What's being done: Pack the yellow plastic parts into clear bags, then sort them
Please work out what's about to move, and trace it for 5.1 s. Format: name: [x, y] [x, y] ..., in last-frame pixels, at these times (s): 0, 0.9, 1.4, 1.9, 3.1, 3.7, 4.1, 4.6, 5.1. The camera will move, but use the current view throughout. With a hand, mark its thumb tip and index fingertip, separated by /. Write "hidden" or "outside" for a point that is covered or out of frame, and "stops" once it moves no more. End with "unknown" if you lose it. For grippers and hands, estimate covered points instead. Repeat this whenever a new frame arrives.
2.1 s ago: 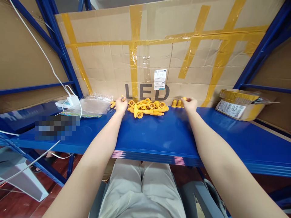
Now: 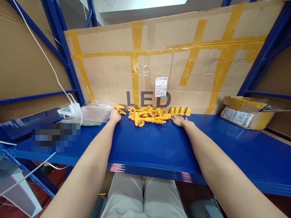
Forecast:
yellow plastic lever with spring: hidden hidden hidden [159, 101] [142, 109] [143, 110] [142, 110] [143, 109] [138, 107]
yellow plastic bell-shaped cap: hidden [165, 112] [165, 112] [168, 104] [150, 109] [151, 108] [151, 108] [152, 108] [173, 109]
left hand: [120, 115]/[121, 112] [119, 117]/[120, 112] [117, 117]/[120, 114] [127, 104]/[129, 95] [138, 111]/[139, 106] [140, 112]/[140, 107] [140, 112]/[140, 107] [139, 112]/[140, 108] [136, 110]/[136, 107]
right hand: [171, 117]/[170, 115] [173, 112]/[168, 112] [161, 113]/[163, 111] [165, 106]/[166, 102] [149, 110]/[149, 110] [149, 111]/[148, 110] [150, 112]/[148, 110] [151, 111]/[150, 109] [171, 110]/[172, 110]

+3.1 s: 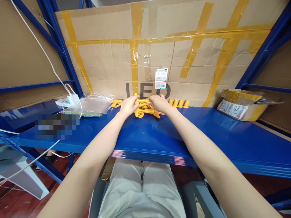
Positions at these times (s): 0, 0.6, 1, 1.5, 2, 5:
yellow plastic lever with spring: [142, 101] [142, 102] [141, 102] [142, 101] [138, 99] [115, 98]
yellow plastic bell-shaped cap: [150, 101] [150, 100] [151, 100] [151, 100] [172, 102] hidden
left hand: [138, 103]/[139, 98] [139, 104]/[140, 99] [139, 104]/[140, 99] [139, 104]/[139, 100] [136, 102]/[136, 99] [117, 106]/[120, 102]
right hand: [148, 102]/[148, 102] [148, 103]/[147, 102] [149, 104]/[147, 102] [151, 102]/[149, 101] [170, 103]/[171, 102] unknown

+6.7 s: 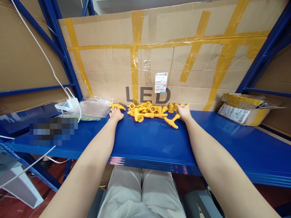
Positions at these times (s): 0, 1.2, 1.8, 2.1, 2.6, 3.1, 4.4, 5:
yellow plastic lever with spring: [171, 122] [149, 101] [141, 104] [139, 103] [140, 105] [138, 105] [113, 98] [115, 103]
yellow plastic bell-shaped cap: [178, 116] [158, 101] [149, 105] [147, 103] hidden hidden [182, 109] [181, 111]
left hand: [121, 114]/[121, 109] [145, 106]/[146, 98] [136, 106]/[138, 101] [136, 106]/[137, 101] [140, 110]/[139, 108] [136, 108]/[135, 105] [118, 108]/[118, 99] [118, 112]/[119, 104]
right hand: [176, 107]/[178, 109] [161, 92]/[163, 96] [143, 108]/[146, 108] [145, 106]/[146, 103] [150, 102]/[146, 102] [156, 99]/[150, 98] [181, 113]/[181, 112] [178, 114]/[176, 113]

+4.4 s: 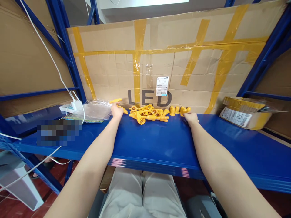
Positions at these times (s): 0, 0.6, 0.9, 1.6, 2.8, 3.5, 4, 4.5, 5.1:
yellow plastic lever with spring: [116, 101] [118, 106] [118, 108] [118, 107] hidden hidden hidden hidden hidden
yellow plastic lever with spring: hidden hidden hidden hidden [158, 103] [137, 105] [143, 106] [141, 104] [142, 107]
yellow plastic bell-shaped cap: hidden hidden hidden hidden [163, 95] [144, 97] hidden hidden hidden
left hand: [120, 110]/[120, 102] [120, 114]/[121, 106] [120, 116]/[123, 109] [122, 114]/[124, 109] [138, 104]/[140, 104] [138, 105]/[138, 107] [141, 106]/[145, 106] [138, 105]/[142, 103] [141, 109]/[141, 107]
right hand: [183, 115]/[182, 115] [179, 116]/[178, 116] [179, 117]/[177, 116] [167, 113]/[167, 114] [159, 99]/[165, 104] [140, 112]/[141, 114] [146, 107]/[144, 104] [148, 107]/[147, 106] [154, 105]/[149, 104]

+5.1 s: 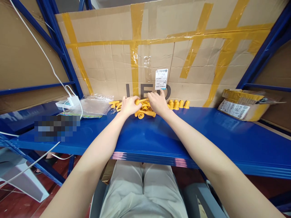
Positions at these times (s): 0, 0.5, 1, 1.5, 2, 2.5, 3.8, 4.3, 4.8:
yellow plastic lever with spring: [140, 101] [141, 103] [141, 102] [134, 97] [122, 94] [113, 96] [118, 102] [117, 102] hidden
yellow plastic bell-shaped cap: hidden hidden hidden [181, 92] [186, 106] [184, 107] [177, 104] hidden hidden
left hand: [140, 103]/[140, 101] [139, 105]/[139, 103] [139, 103]/[138, 102] [131, 101]/[133, 98] [122, 99]/[125, 93] [118, 101]/[119, 97] [120, 111]/[122, 103] [123, 106]/[124, 100] [135, 98]/[137, 92]
right hand: [153, 99]/[147, 98] [151, 104]/[148, 102] [154, 99]/[150, 98] [178, 92]/[180, 91] [184, 105]/[187, 105] [184, 109]/[182, 108] [175, 107]/[172, 105] [168, 110]/[163, 109] [169, 102]/[162, 99]

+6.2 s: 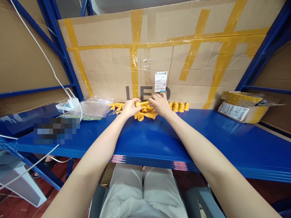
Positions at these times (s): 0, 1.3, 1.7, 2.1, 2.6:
yellow plastic lever with spring: [142, 104] [140, 105] [134, 97] [121, 101] [111, 100]
yellow plastic bell-shaped cap: [151, 102] [173, 93] [191, 107] [189, 111] [187, 109]
left hand: [140, 107]/[140, 102] [138, 108]/[138, 107] [134, 102]/[135, 103] [126, 103]/[124, 98] [119, 105]/[116, 99]
right hand: [151, 102]/[150, 102] [172, 95]/[172, 92] [188, 108]/[191, 108] [189, 112]/[188, 109] [185, 113]/[184, 111]

